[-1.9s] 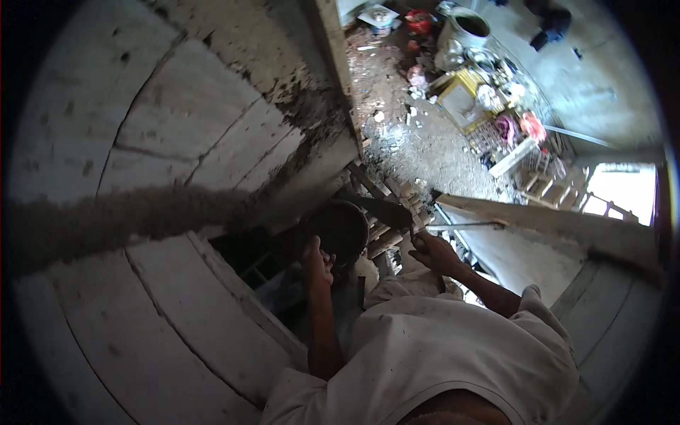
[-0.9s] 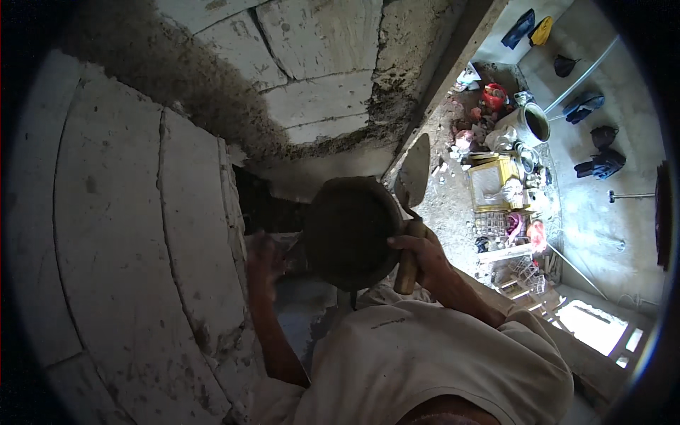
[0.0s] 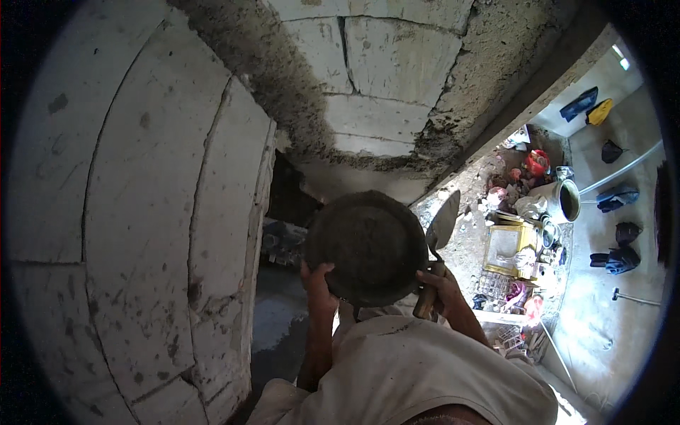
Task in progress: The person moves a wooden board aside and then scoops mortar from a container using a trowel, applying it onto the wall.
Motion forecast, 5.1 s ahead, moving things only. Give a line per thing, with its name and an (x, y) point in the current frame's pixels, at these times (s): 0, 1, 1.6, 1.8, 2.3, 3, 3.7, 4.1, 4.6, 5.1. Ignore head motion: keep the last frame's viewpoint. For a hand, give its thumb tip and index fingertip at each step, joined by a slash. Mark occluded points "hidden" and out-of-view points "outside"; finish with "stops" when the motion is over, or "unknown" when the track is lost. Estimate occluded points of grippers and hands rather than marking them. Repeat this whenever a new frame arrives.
pointed steel trowel with wooden handle: (439, 236) (359, 259) (357, 279) (372, 295) (393, 115) (379, 252) (358, 255) (355, 284) (388, 109) (380, 248)
black mortar bucket: (367, 249) (314, 258) (316, 268) (310, 278) (315, 283) (346, 250) (318, 267) (306, 273) (318, 264) (349, 245)
left hand: (333, 262)/(322, 246) (295, 285)/(271, 262) (299, 298)/(281, 279) (297, 310)/(277, 294) (305, 303)/(288, 289) (327, 276)/(306, 248) (303, 294)/(288, 275) (292, 297)/(276, 284) (307, 289)/(288, 270) (331, 266)/(310, 237)
right hand: (420, 270)/(422, 260) (388, 259)/(390, 249) (403, 273)/(400, 259) (409, 272)/(401, 263) (456, 133)/(452, 105) (405, 255)/(408, 245) (393, 258)/(387, 243) (387, 258)/(380, 249) (451, 120)/(442, 96) (400, 249)/(403, 240)

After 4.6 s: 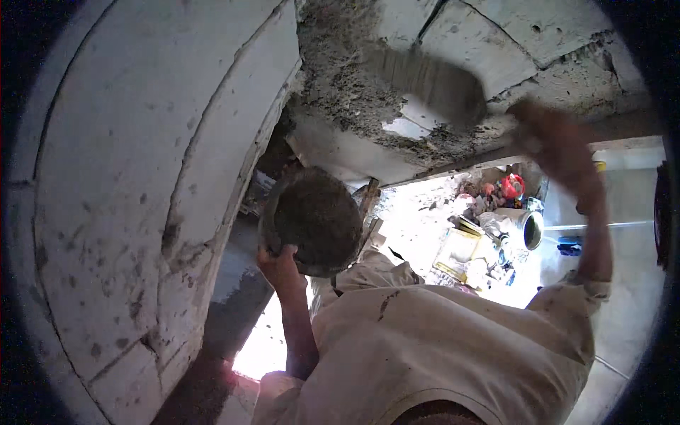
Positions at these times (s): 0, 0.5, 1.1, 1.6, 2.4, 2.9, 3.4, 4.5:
pointed steel trowel with wooden handle: (459, 95) (377, 221) (381, 249) (476, 109) (367, 233) (371, 243) (500, 124) (388, 232)
black mortar bucket: (311, 221) (358, 211) (341, 224) (298, 235) (345, 214) (328, 219) (312, 230) (365, 219)
left hand: (294, 246)/(275, 219) (336, 229)/(318, 190) (311, 249)/(295, 222) (281, 261)/(260, 237) (321, 229)/(306, 195) (301, 244)/(285, 216) (292, 250)/(278, 226) (338, 236)/(323, 201)
right hand: (514, 136)/(514, 111) (397, 227)/(401, 218) (424, 254)/(424, 246) (512, 146)/(515, 129) (384, 246)/(386, 238) (413, 253)/(411, 245) (534, 165)/(534, 145) (420, 246)/(422, 240)

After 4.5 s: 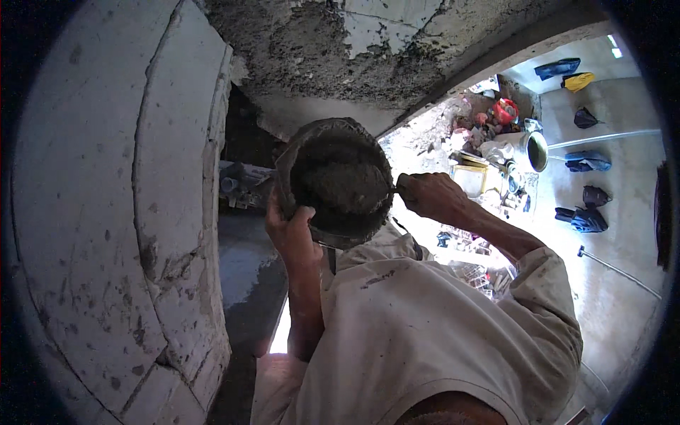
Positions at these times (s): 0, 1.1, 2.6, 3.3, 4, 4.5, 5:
pointed steel trowel with wooden handle: (367, 189) (416, 148) (375, 248) (384, 134) (333, 195) (320, 228) (380, 138)
black mortar bucket: (334, 184) (313, 203) (283, 238) (306, 203) (315, 196) (281, 220) (286, 236)
left hand: (310, 210)/(286, 180) (293, 231)/(268, 206) (267, 268)/(245, 251) (286, 231)/(256, 208) (292, 229)/(267, 195) (270, 266)/(247, 247) (274, 271)/(251, 254)
right hand: (406, 193)/(407, 187) (469, 155)/(465, 139) (408, 215)/(391, 206) (442, 139)/(433, 124) (375, 206)/(374, 189) (381, 209)/(375, 192) outside

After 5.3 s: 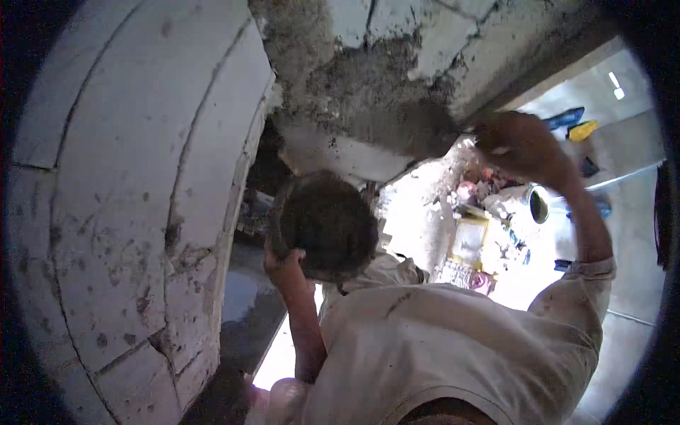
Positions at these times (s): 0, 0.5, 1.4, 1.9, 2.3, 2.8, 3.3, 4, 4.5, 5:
pointed steel trowel with wooden handle: (430, 129) (374, 207) (359, 199) (476, 89) (453, 161) (420, 238) (423, 242) (388, 210) (398, 223) (438, 135)
black mortar bucket: (324, 226) (355, 198) (311, 214) (302, 247) (328, 209) (389, 191) (413, 211) (393, 191) (356, 168) (334, 172)
left hand: (301, 251)/(280, 228) (334, 219)/(311, 181) (275, 246)/(273, 233) (280, 264)/(269, 254) (292, 228)/(293, 218) (354, 168)/(366, 161) (397, 186)/(408, 160) (374, 164)/(383, 141) (338, 146)/(344, 136) (313, 150)/(318, 139)
right hand: (487, 141)/(482, 123) (401, 226)/(399, 216) (400, 226)/(395, 212) (520, 117)/(508, 91) (501, 179)/(500, 171) (407, 262)/(418, 258) (411, 282)/(422, 274) (365, 243)/(375, 241) (377, 242)/(371, 236) (397, 128)/(406, 137)

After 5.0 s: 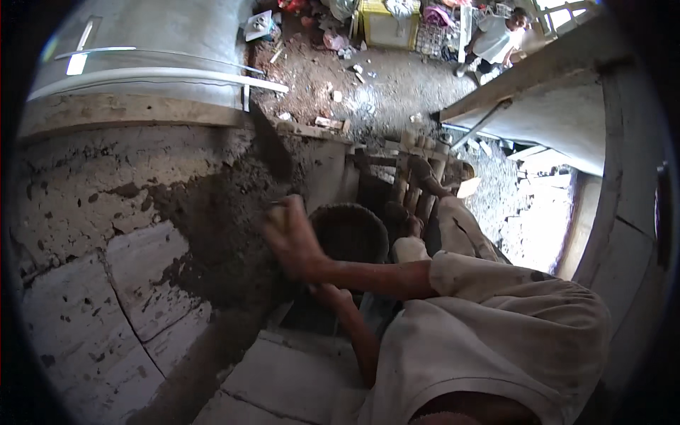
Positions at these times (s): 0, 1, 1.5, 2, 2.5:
pointed steel trowel with wooden handle: (276, 159) (375, 224) (370, 218) (421, 161) (377, 182)
black mortar bucket: (346, 240) (364, 203) (352, 208) (329, 218) (348, 211)
left hand: (326, 268)/(314, 263) (344, 237)/(319, 218) (330, 242)/(313, 229) (316, 235)/(299, 224) (322, 240)/(299, 226)
right hand: (283, 220)/(291, 203) (403, 241)/(398, 228) (410, 232)/(405, 235) (392, 219)/(395, 202) (417, 231)/(414, 204)

